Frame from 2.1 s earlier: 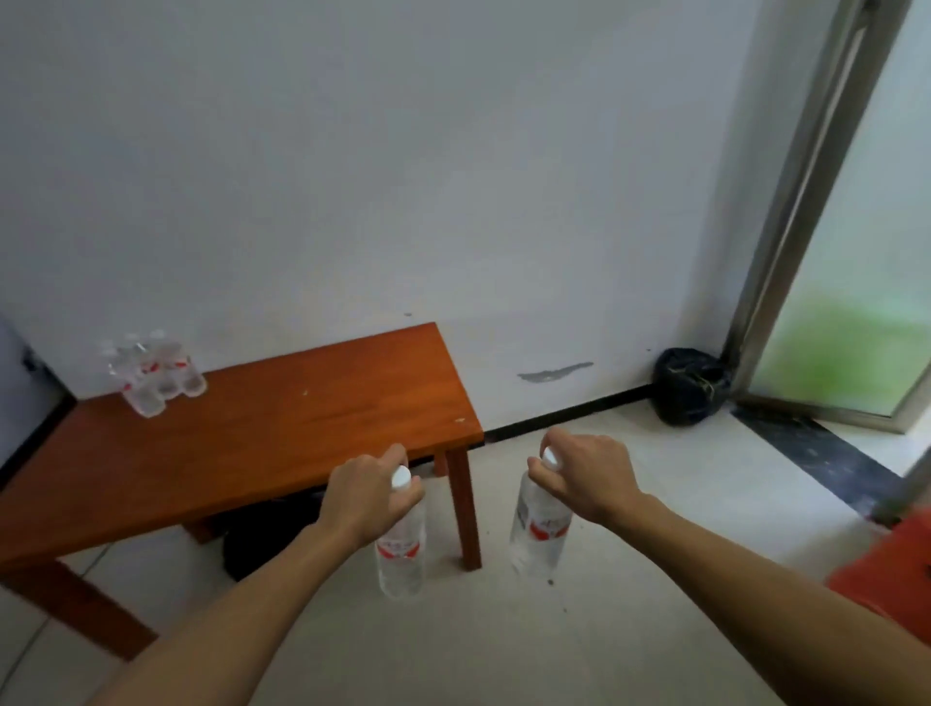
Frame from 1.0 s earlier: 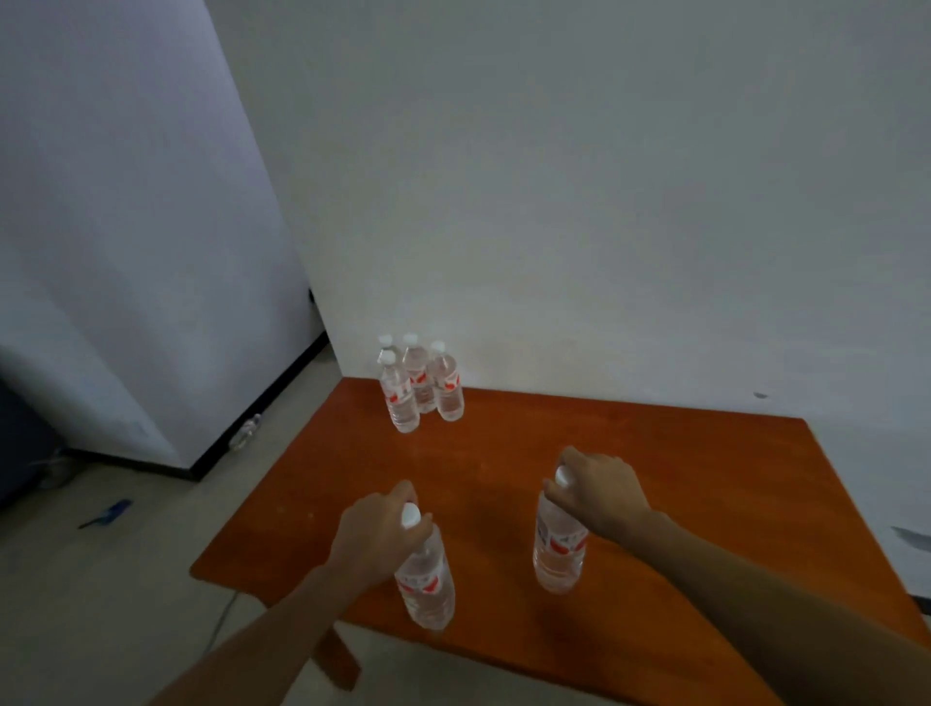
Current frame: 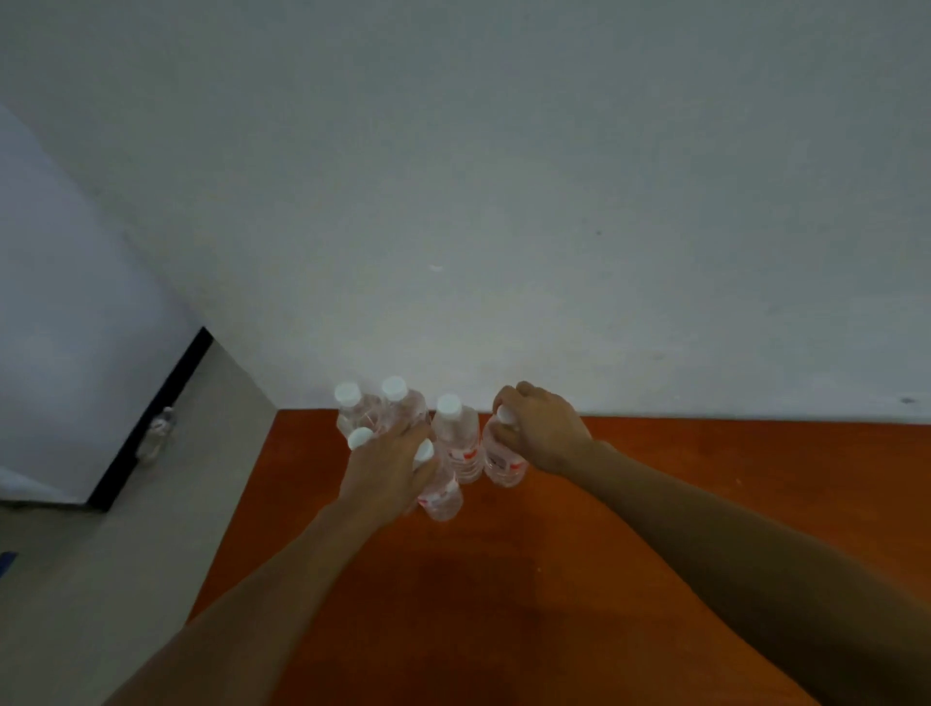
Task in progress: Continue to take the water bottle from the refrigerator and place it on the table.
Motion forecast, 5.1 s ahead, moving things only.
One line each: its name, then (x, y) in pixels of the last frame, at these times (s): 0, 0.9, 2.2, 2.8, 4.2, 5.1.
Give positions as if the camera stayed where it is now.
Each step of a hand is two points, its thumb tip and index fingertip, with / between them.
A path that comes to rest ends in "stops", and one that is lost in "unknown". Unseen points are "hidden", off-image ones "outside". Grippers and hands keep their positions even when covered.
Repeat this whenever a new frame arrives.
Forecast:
clear water bottle with red label: (436, 485) (430, 456) stops
left hand: (438, 451)/(435, 427) (665, 607)/(666, 566) unknown
right hand: (491, 417)/(499, 404) (798, 684)/(828, 637) unknown

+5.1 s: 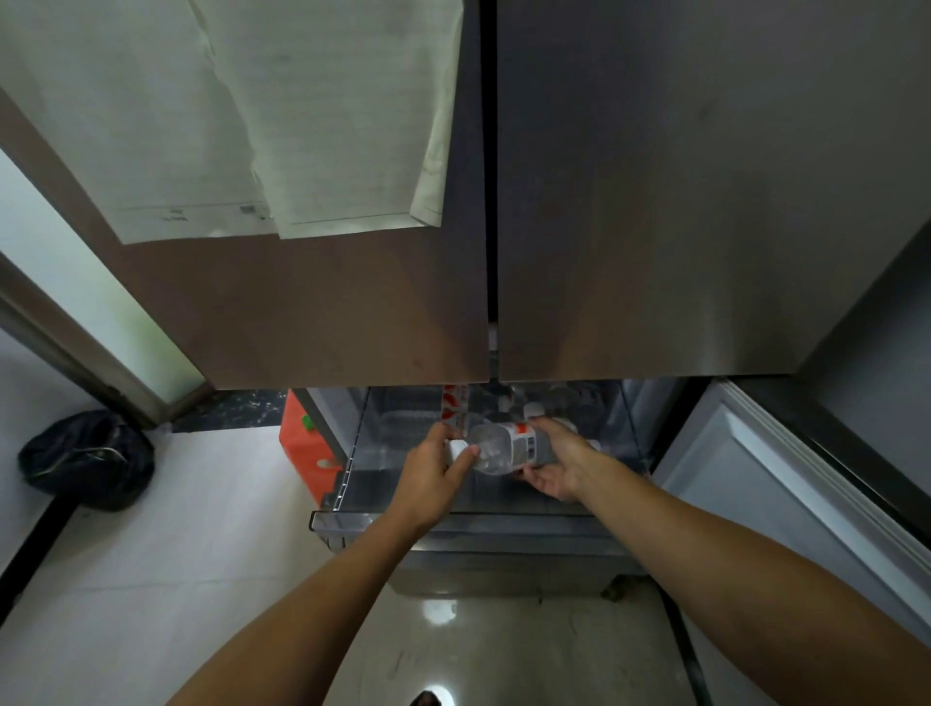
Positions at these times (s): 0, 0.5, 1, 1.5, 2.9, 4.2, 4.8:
clear water bottle with red label: (502, 447) (411, 481) (401, 482) (397, 486) hidden hidden hidden
clear water bottle with red label: (575, 403) (532, 410) (569, 416) (553, 433) hidden hidden hidden
left hand: (477, 445)/(466, 444) (402, 434)/(390, 433) (404, 438)/(386, 436) (397, 430)/(381, 428) unknown
right hand: (522, 421)/(515, 443) (528, 413)/(521, 407) (576, 411)/(575, 420) (632, 419)/(625, 438) unknown

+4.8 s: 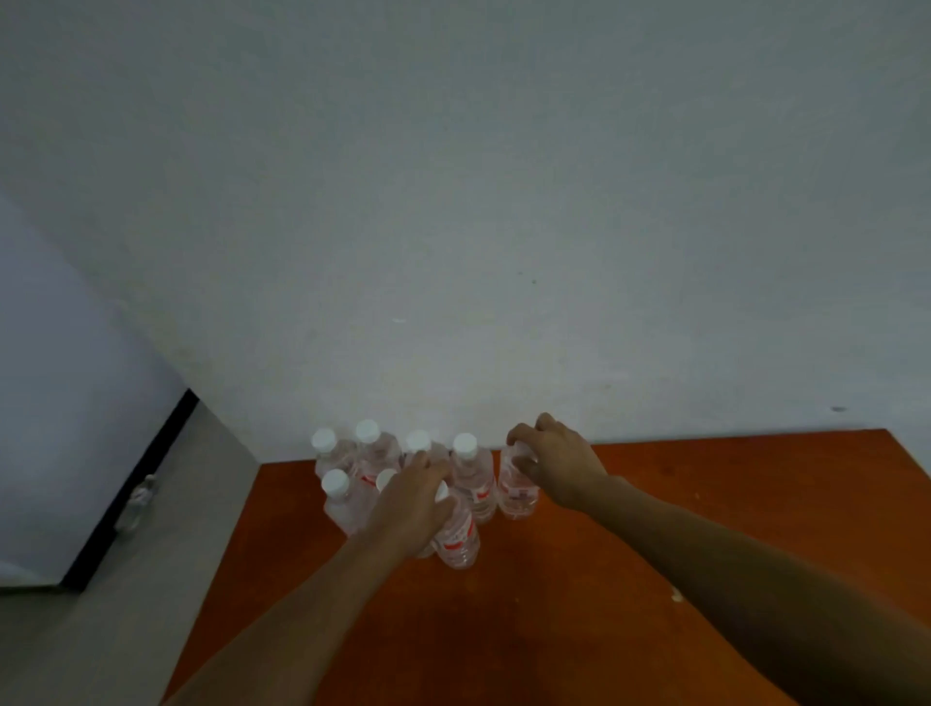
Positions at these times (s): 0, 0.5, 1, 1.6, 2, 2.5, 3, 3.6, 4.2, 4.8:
clear water bottle with red label: (454, 530) (458, 528) (445, 504) stops
left hand: (456, 491)/(455, 474) (454, 496)/(457, 467) (642, 605)/(642, 568) unknown
right hand: (515, 447)/(510, 430) (519, 467)/(526, 420) outside/(826, 648) unknown

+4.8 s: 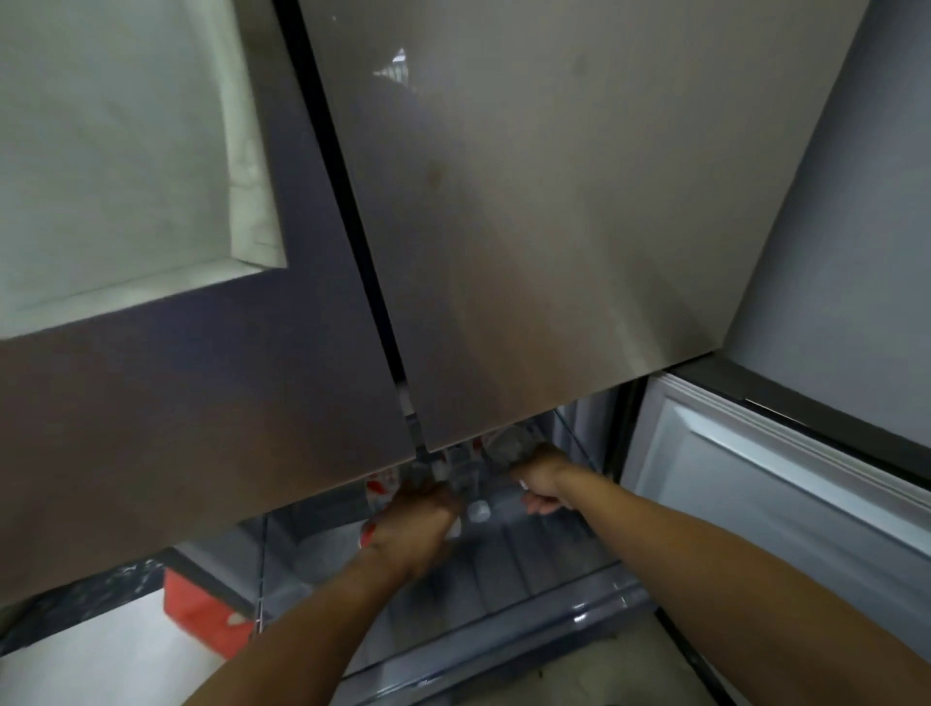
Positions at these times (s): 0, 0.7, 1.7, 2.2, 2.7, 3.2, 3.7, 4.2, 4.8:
clear water bottle with red label: (381, 534) (345, 633) hidden hidden hidden hidden hidden hidden hidden
clear water bottle with red label: (511, 448) (531, 494) hidden hidden hidden hidden hidden hidden hidden
left hand: (448, 534)/(460, 497) (351, 571)/(327, 567) unknown
right hand: (512, 474)/(520, 485) (608, 462)/(616, 478) unknown

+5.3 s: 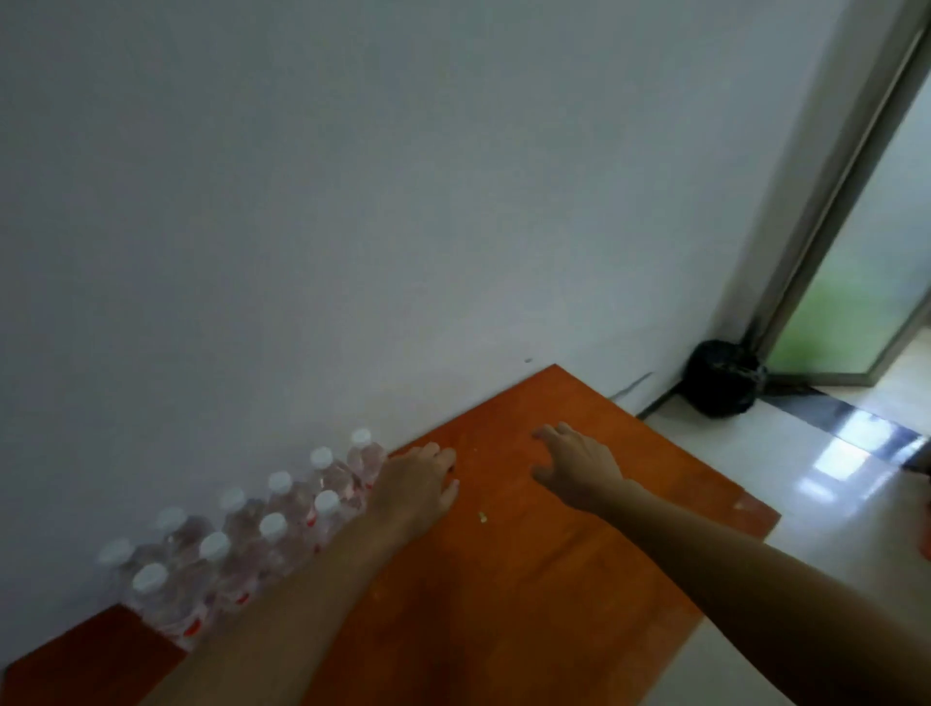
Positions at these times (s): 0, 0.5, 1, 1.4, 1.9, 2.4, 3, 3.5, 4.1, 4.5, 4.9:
left hand: (462, 473)/(454, 464) outside outside outside outside outside outside outside outside outside outside
right hand: (527, 462)/(531, 425) outside outside outside outside outside outside outside outside outside outside

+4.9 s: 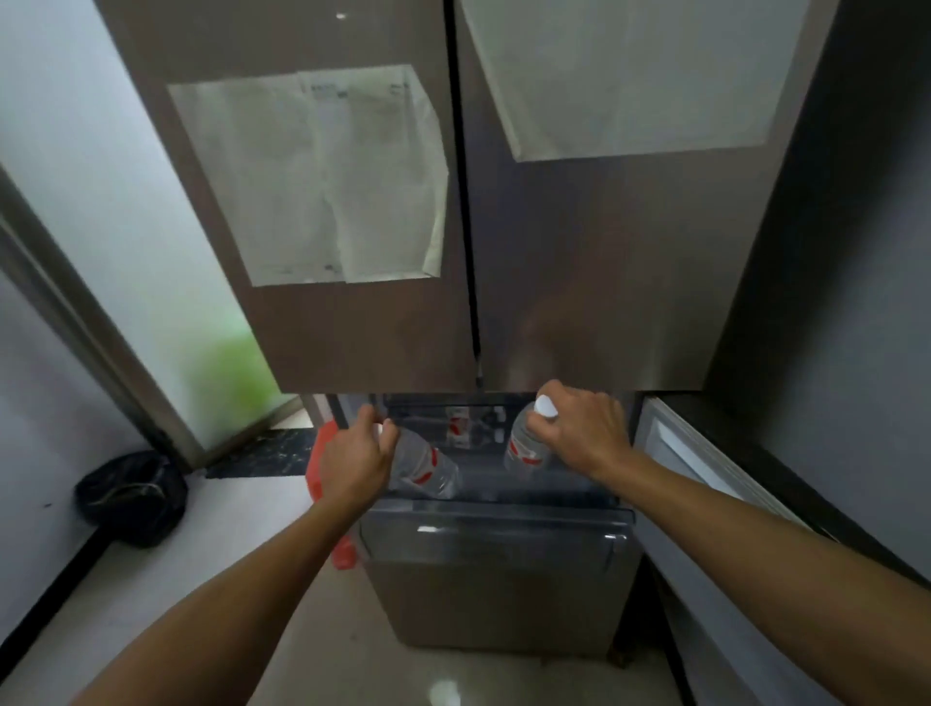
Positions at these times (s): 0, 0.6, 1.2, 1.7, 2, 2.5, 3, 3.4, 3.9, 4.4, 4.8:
clear water bottle with red label: (420, 463) outside hidden hidden hidden hidden hidden hidden hidden hidden hidden
clear water bottle with red label: (528, 440) (159, 703) outside hidden hidden hidden hidden hidden hidden hidden hidden
left hand: (392, 416)/(384, 426) outside unknown
right hand: (531, 405)/(545, 397) (56, 680)/(124, 639) unknown

